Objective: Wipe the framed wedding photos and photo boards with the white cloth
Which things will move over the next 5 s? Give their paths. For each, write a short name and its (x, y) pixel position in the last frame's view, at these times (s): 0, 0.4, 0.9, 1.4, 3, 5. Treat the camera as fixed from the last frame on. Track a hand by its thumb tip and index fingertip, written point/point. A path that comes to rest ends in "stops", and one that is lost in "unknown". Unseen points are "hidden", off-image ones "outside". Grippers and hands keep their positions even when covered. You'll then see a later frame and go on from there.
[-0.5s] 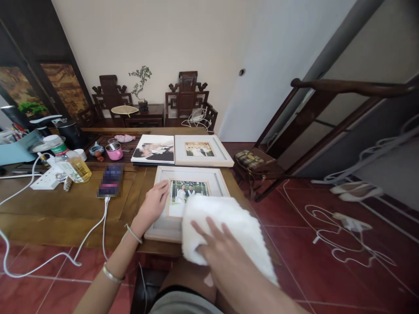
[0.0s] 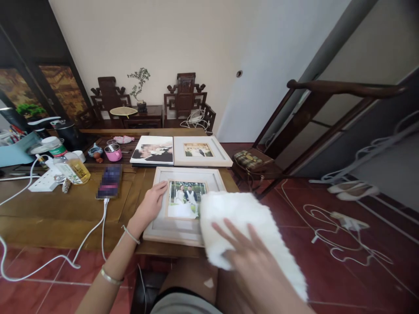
white cloth: (249, 237) (244, 229) (248, 219) (222, 239) (222, 239) (272, 195)
framed garden wedding photo: (187, 200) (188, 200) (166, 185) (189, 135) (200, 144) (202, 143)
white photo board with close-up of bride and groom: (153, 149) (153, 149) (153, 149) (153, 149) (153, 149) (173, 210)
left hand: (163, 193)/(171, 186) (163, 200)/(156, 188) (122, 196)/(124, 191) (160, 140)/(163, 142) (178, 146)/(173, 147) (155, 191)/(154, 183)
right hand: (234, 260)/(223, 265) (258, 259)/(242, 265) (252, 241)/(244, 254) (236, 132)/(222, 142) (223, 148)/(225, 151) (261, 190)/(275, 176)

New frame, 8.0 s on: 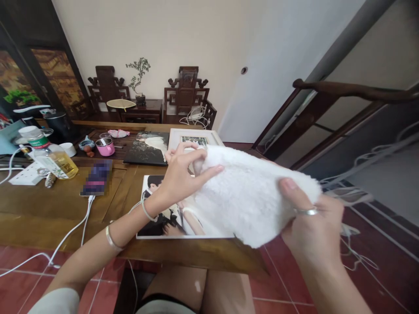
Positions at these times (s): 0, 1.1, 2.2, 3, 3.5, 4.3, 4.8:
white cloth: (249, 194) (244, 183) (215, 188) (211, 190) (222, 239) (218, 237) (207, 184)
white photo board with close-up of bride and groom: (182, 211) (184, 206) (183, 206) (182, 207) (179, 202) (180, 202) (181, 205)
left hand: (223, 169)/(207, 170) (158, 203)/(153, 186) (159, 199)/(163, 187) (153, 198)/(158, 185) stops
right hand: (275, 179)/(265, 176) (246, 214)/(235, 219) (212, 203)/(197, 196) (209, 207)/(195, 200) (235, 289)/(209, 284) (229, 283)/(203, 278) (204, 193)/(194, 188)

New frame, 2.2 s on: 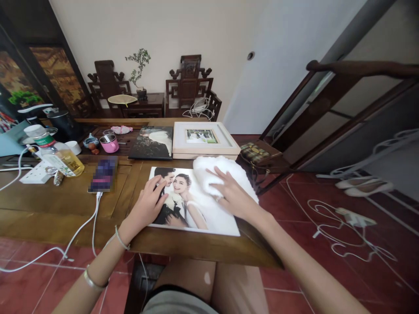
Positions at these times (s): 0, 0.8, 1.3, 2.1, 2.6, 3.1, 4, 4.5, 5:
white cloth: (224, 181) (219, 183) (233, 232) (230, 230) (216, 177) (219, 222) (204, 199) (197, 201) (194, 173)
white photo board with close-up of bride and groom: (191, 200) (190, 202) (187, 196) (188, 196) (190, 199) (188, 194) (188, 194) (185, 192) (186, 198)
left hand: (166, 194)/(170, 182) (160, 193)/(164, 180) (160, 192)/(164, 179) (159, 192)/(164, 179) (158, 192)/(164, 180) (159, 192)/(164, 180) (158, 187)/(163, 177) stops
right hand: (221, 196)/(205, 190) (218, 200)/(203, 194) (249, 282)/(222, 277) (243, 276)/(215, 271) (212, 187)/(201, 182) (231, 262)/(207, 257) (207, 229)/(187, 223) (197, 235)/(176, 227) (189, 187)/(175, 180)

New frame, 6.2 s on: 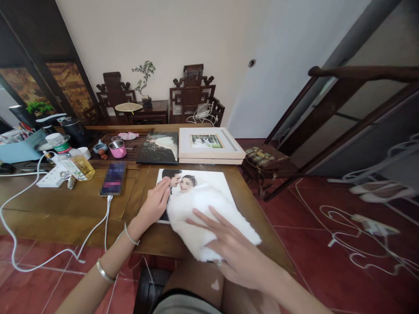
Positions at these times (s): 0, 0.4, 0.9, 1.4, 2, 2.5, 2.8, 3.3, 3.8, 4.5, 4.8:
white cloth: (209, 220) (212, 183) (207, 177) (233, 200) (224, 179) (242, 230) (224, 181) (230, 212) (221, 179) (222, 185) (222, 185)
white photo board with close-up of bride and groom: (193, 191) (196, 198) stops
right hand: (225, 260)/(202, 258) (207, 192)/(194, 187) (203, 186)/(190, 181) (241, 231)/(223, 229) (221, 188)/(209, 185) (259, 270)/(242, 274) (221, 193)/(210, 191) (240, 243)/(225, 245) (218, 188)/(207, 185) (221, 202)/(208, 197) (222, 205)/(208, 202)

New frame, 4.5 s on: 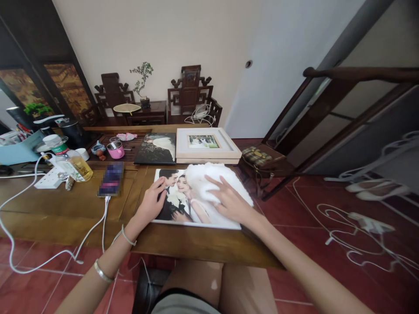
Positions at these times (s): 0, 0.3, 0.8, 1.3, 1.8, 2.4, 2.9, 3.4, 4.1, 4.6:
white cloth: (217, 184) (218, 184) (223, 195) (227, 208) (217, 178) (220, 230) (204, 178) (203, 197) (204, 224) (190, 186)
right hand: (217, 202)/(204, 197) (217, 204)/(204, 201) (225, 217)/(211, 214) (234, 239)/(219, 239) (214, 188)/(205, 187) (236, 269)/(214, 268) (197, 190)/(188, 187) (203, 220)/(185, 212) (207, 261)/(187, 256) (181, 205)/(170, 197)

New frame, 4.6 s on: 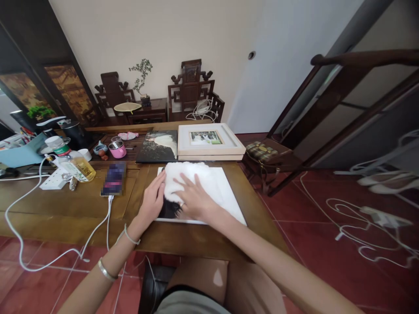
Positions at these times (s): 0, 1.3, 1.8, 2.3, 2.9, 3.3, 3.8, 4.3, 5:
white cloth: (192, 184) (224, 174) (236, 230) (219, 173) (232, 220) (216, 174) (230, 225) (211, 173) (202, 179)
left hand: (164, 184)/(169, 175) (168, 192)/(174, 183) stops
right hand: (183, 204)/(172, 195) (218, 178)/(209, 176) (258, 272)/(238, 274) (217, 181)/(210, 181) (247, 252)/(231, 253) (213, 183)/(204, 182) (242, 259)/(225, 260) (207, 183)/(196, 180) (199, 194)/(185, 190)

